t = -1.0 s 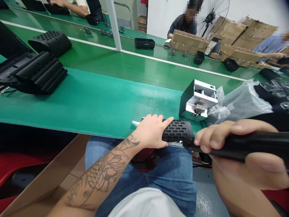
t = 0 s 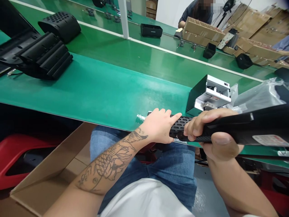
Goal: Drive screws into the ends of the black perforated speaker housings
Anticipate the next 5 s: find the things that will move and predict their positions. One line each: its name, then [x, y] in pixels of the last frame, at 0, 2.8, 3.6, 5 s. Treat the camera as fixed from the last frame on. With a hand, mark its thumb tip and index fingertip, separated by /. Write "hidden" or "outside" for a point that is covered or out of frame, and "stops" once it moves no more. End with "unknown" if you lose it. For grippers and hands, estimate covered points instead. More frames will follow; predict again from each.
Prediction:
black perforated speaker housing: [175, 127] [167, 126] [160, 131] [172, 129]
black electric screwdriver: [242, 128] [218, 140] [174, 130] [261, 125]
left hand: [174, 139]/[180, 115] [170, 112]/[165, 111] [170, 110]/[165, 116] [157, 140]/[163, 114]
right hand: [215, 139]/[206, 121] [208, 158]/[202, 128] [163, 143]/[165, 123] unknown

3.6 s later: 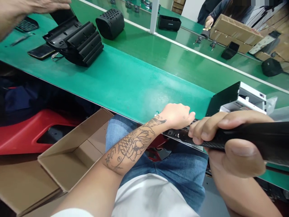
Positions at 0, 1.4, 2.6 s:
black perforated speaker housing: [179, 132] [196, 133] [194, 53]
black electric screwdriver: [247, 139] outside [193, 102]
left hand: [194, 113]/[185, 117] [178, 141]/[187, 115] [192, 67]/[185, 52]

